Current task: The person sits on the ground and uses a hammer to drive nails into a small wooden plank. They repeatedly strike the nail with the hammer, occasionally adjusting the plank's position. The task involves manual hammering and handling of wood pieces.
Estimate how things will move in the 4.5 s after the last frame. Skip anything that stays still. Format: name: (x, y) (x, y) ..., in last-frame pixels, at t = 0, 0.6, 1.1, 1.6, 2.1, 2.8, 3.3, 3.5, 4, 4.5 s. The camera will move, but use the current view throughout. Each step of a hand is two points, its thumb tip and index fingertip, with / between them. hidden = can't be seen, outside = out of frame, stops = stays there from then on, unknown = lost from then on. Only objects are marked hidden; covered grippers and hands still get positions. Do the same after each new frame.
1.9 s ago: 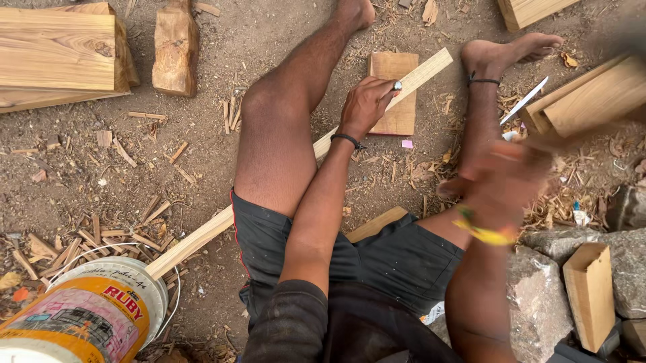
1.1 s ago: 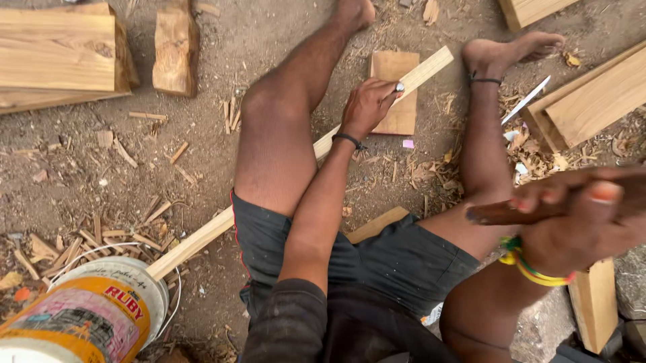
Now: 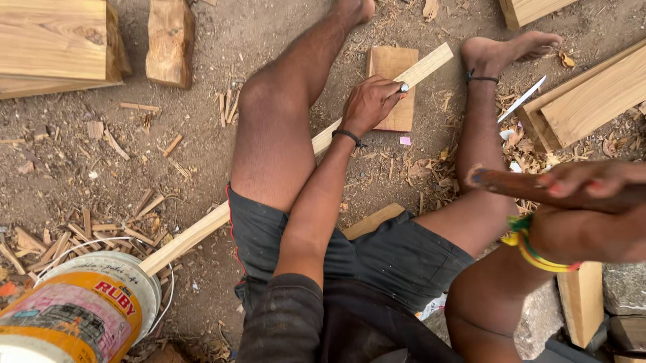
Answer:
metal hammer with wooden handle: (621, 192) (423, 157) (398, 163) (400, 162) (403, 161) (405, 163) (409, 171) (434, 167) (592, 152) (507, 115)
small steel chisel: (400, 91) (390, 86) (367, 104) (375, 97) (400, 88) (401, 91) (403, 90) (402, 89) (408, 89) (413, 90)
long pale wooden plank: (322, 140) (322, 140) (326, 169) (333, 160) (337, 150) (332, 152) stops
left hand: (400, 97)/(401, 91) (397, 91)/(397, 83) (376, 106)/(376, 100) (384, 98)/(384, 94) (405, 95)/(404, 90) (407, 96)/(408, 88) (408, 96)/(408, 91) (406, 94)/(406, 89) (411, 95)/(413, 88) (412, 95)/(415, 86)
right hand: (636, 210)/(594, 178) (411, 167)/(410, 168) (387, 163)/(387, 167) (390, 163)/(390, 165) (398, 161)/(393, 166) (392, 173)/(392, 173) (398, 183)/(398, 183) (417, 186)/(418, 183) (526, 164)/(540, 160) (473, 148)/(487, 152)

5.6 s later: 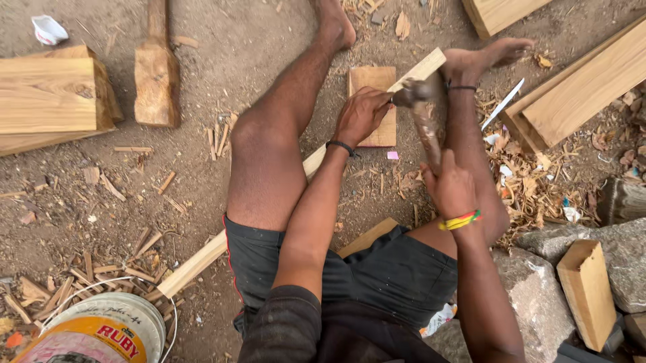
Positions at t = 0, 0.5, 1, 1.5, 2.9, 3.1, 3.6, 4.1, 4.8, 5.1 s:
metal hammer with wooden handle: (428, 136) (545, 143) (457, 134) (423, 142) (422, 126) (442, 140) (592, 197) (428, 133) (553, 117) (418, 135)
right hand: (434, 161)/(439, 149) (489, 168)/(497, 167) (447, 165)/(456, 160) (416, 171)/(426, 173) (425, 155)/(442, 151) (434, 168)/(447, 165) (601, 191)/(579, 177) (420, 159)/(433, 160) (479, 157)/(492, 150) (411, 171)/(423, 173)

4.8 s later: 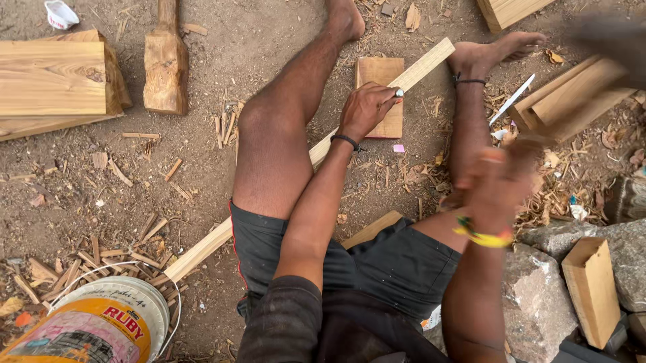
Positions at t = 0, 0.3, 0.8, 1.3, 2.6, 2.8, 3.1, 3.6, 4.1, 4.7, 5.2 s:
metal hammer with wooden handle: (560, 121) (423, 137) (425, 178) (540, 143) (590, 183) (602, 190) (424, 126) (597, 198) (417, 135) (421, 191) (436, 183)
small steel chisel: (396, 95) (386, 105) (376, 87) (379, 92) (384, 94) (389, 93) (385, 98) (383, 98) (379, 101) (371, 91) (369, 86)
left hand: (399, 101)/(397, 93) (393, 105)/(397, 95) (380, 94)/(381, 87) (384, 96)/(383, 90) (387, 100)/(388, 92) (390, 98)/(392, 91) (387, 105)/(389, 96) (387, 102)/(386, 97) (386, 104)/(390, 95) (379, 97)/(377, 92) (371, 96)/(371, 91)
right hand: (487, 159)/(499, 152) (416, 172)/(428, 174) (408, 196)/(410, 199) (479, 172)/(483, 175) (551, 183)/(548, 171) (585, 191)/(576, 169) (421, 158)/(432, 161) (568, 205)/(557, 180) (411, 163)/(422, 169) (406, 211)/(406, 208) (410, 216)/(413, 221)

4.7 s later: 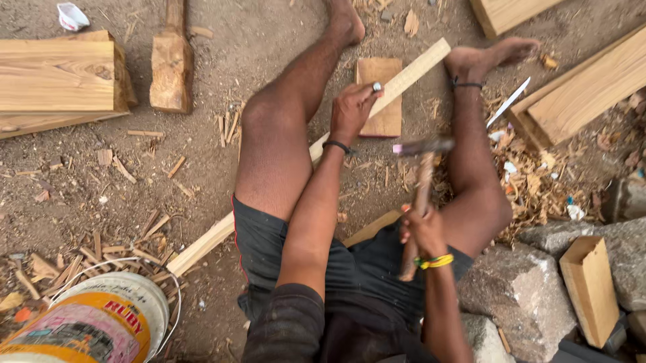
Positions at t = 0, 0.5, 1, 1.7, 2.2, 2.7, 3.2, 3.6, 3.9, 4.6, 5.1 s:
metal hammer with wooden handle: (423, 190) (438, 181) (597, 212) (434, 137) (619, 211) (444, 143) (632, 223) (422, 142) (448, 151) (425, 137) (542, 160)
small steel chisel: (373, 90) (372, 85) (379, 90) (374, 87) (386, 92) (383, 93) (391, 94) (382, 103) (356, 89) (373, 97) (371, 93)
left hand: (381, 95)/(380, 90) (374, 94)/(373, 89) (383, 97)/(382, 89) (383, 95)/(383, 88) (389, 97)/(390, 90) (387, 98)/(389, 91) (393, 100)/(392, 96) (384, 104)/(386, 103) (364, 94)/(365, 91) (373, 99)/(376, 88) (377, 97)/(375, 91)
right hand: (408, 209)/(408, 206) (411, 213)/(414, 218) (550, 211)/(558, 195) (417, 180)/(430, 183) (563, 204)/(590, 177) (431, 184)/(441, 185) (607, 227)/(596, 195) (419, 181)/(435, 182) (426, 189)/(433, 195) (419, 179)/(441, 174) (467, 200)/(474, 194)

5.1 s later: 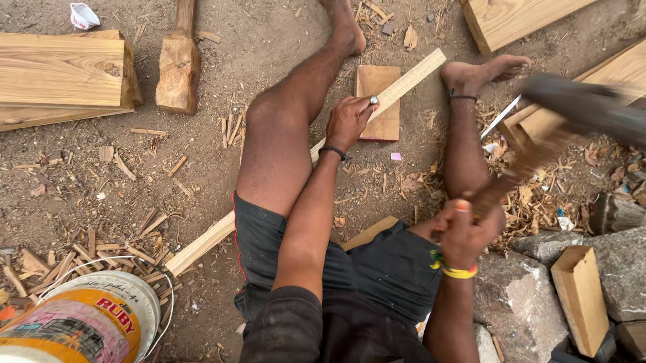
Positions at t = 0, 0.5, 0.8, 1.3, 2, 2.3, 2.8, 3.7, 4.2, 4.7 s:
metal hammer with wooden handle: (530, 161) (460, 119) (422, 143) (589, 195) (471, 144) (587, 199) (406, 144) (411, 143) (571, 160) (460, 128)
small steel chisel: (370, 103) (375, 98) (366, 100) (384, 97) (366, 99) (369, 101) (368, 105) (368, 107) (368, 102) (371, 102)
right hand: (463, 199)/(468, 194) (437, 165)/(450, 167) (412, 181)/(422, 183) (524, 189)/(523, 179) (439, 190)/(445, 193) (536, 196)/(532, 186) (402, 186)/(416, 186) (410, 180)/(428, 177) (488, 187)/(494, 183) (442, 178)/(454, 173)

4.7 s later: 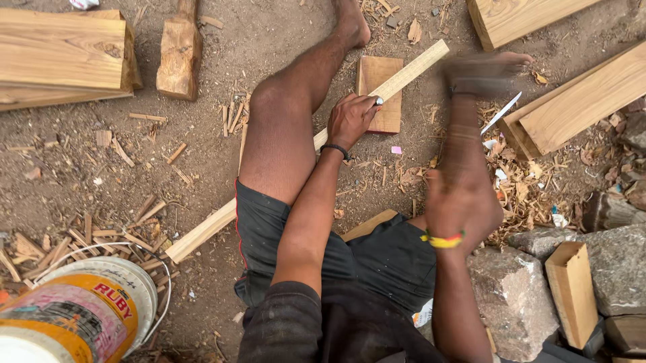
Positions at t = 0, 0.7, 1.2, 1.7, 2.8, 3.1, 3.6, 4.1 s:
metal hammer with wooden handle: (464, 131) (552, 158) (428, 136) (522, 165) (540, 159) (501, 142) (439, 162) (588, 200)
right hand: (445, 180)/(457, 175) (486, 190)/(489, 191) (416, 184)/(433, 178) (460, 201)/(465, 197) (462, 194)/(472, 191) (437, 182)/(454, 179) (423, 207)/(435, 204) (501, 205)/(506, 197)

